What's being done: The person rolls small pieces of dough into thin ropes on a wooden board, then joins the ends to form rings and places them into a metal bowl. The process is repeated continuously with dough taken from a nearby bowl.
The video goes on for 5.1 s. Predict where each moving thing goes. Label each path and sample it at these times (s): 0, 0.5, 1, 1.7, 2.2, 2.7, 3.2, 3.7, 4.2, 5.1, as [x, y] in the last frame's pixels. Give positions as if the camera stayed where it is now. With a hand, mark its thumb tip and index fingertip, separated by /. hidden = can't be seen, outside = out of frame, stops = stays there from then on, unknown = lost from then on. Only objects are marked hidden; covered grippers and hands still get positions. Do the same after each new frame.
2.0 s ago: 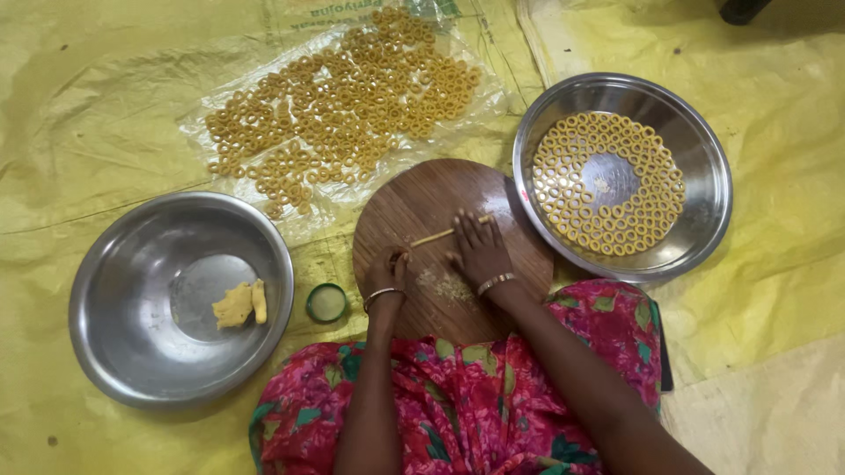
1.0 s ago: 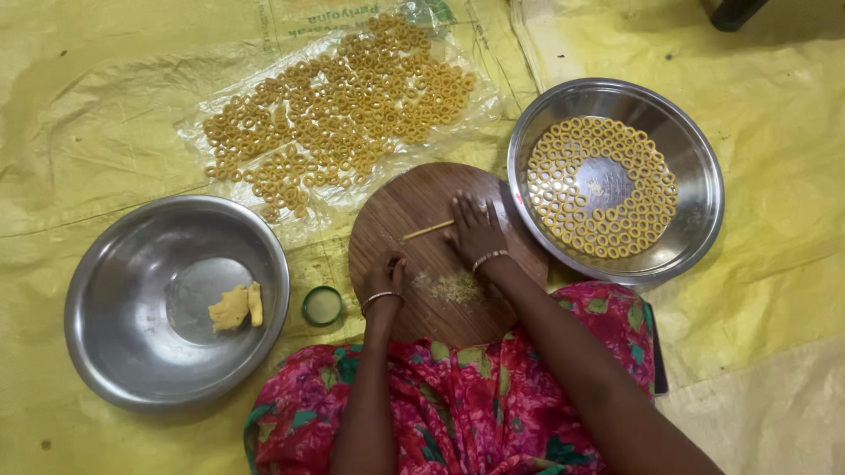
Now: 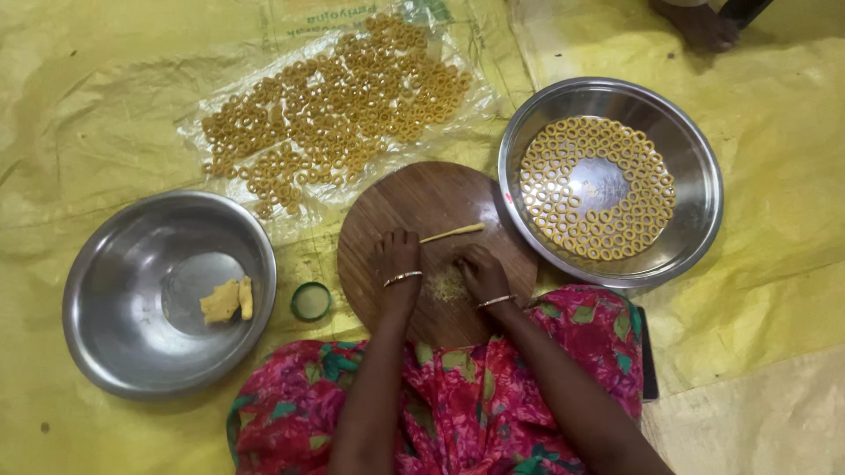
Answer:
left hand: [413, 247]/[413, 239] [428, 237]/[427, 240] [429, 245]/[426, 248] [428, 241]/[425, 243] [432, 240]/[430, 240] [437, 245]/[434, 244] [445, 248]/[442, 242] [431, 254]/[421, 250] [424, 239]/[421, 237] [436, 244]/[432, 237]
right hand: [462, 262]/[457, 253] [440, 263]/[442, 248] [449, 262]/[443, 255] [453, 242]/[450, 238] [452, 246]/[448, 242] [457, 242]/[454, 237] [451, 250]/[446, 239] [447, 255]/[444, 247] [449, 244]/[446, 239] [456, 240]/[450, 237]

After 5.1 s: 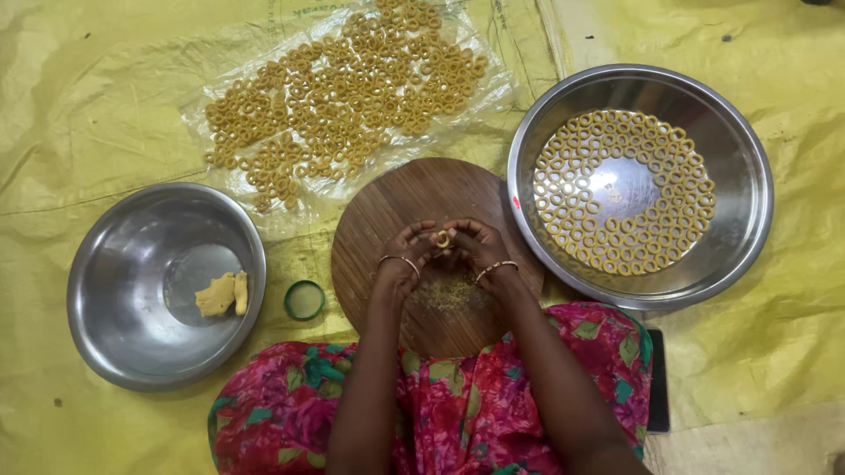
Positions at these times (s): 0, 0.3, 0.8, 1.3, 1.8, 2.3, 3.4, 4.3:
small dough ring: [442, 239] [443, 239] [444, 238] [445, 238] [445, 237] [444, 232] [492, 221] hidden
wide steel bowl with red mark: [640, 186] [640, 186] [640, 186] [640, 186] [640, 186] [640, 186] [640, 186] [647, 170]
left hand: [433, 234]/[432, 225] [433, 232]/[433, 226] [434, 233]/[431, 225] [429, 230]/[430, 226] [434, 232]/[429, 223] [434, 231]/[421, 215] [489, 217]/[486, 200] [558, 240]/[534, 203]
right hand: [452, 233]/[448, 228] [452, 232]/[448, 227] [451, 231]/[447, 227] [451, 231]/[448, 225] [452, 230]/[447, 224] [452, 226]/[448, 220] [541, 200]/[538, 194] [569, 172]/[570, 166]

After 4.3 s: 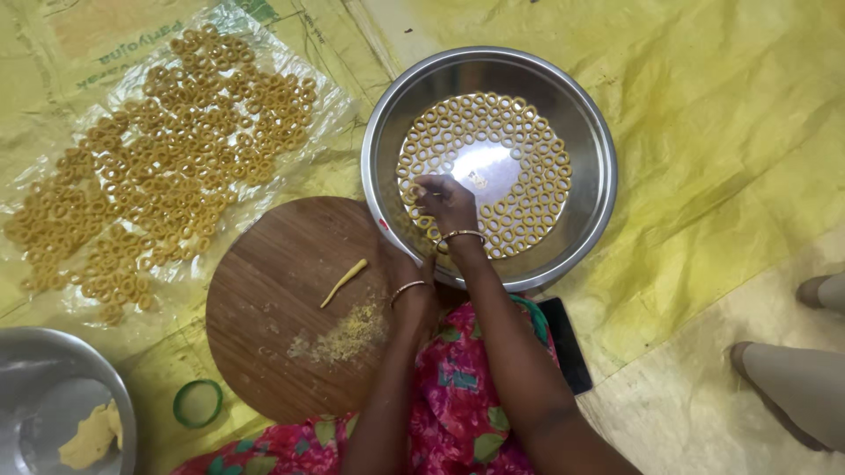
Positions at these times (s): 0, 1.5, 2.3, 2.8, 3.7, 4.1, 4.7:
left hand: [430, 263]/[394, 234] [385, 257]/[370, 242] [388, 256]/[374, 246] [389, 263]/[377, 250] stops
right hand: [419, 190]/[419, 182] [478, 199]/[479, 201] [466, 194]/[472, 192] [467, 182]/[464, 172] [461, 186]/[456, 181] [462, 184]/[455, 181] [468, 186]/[464, 179]

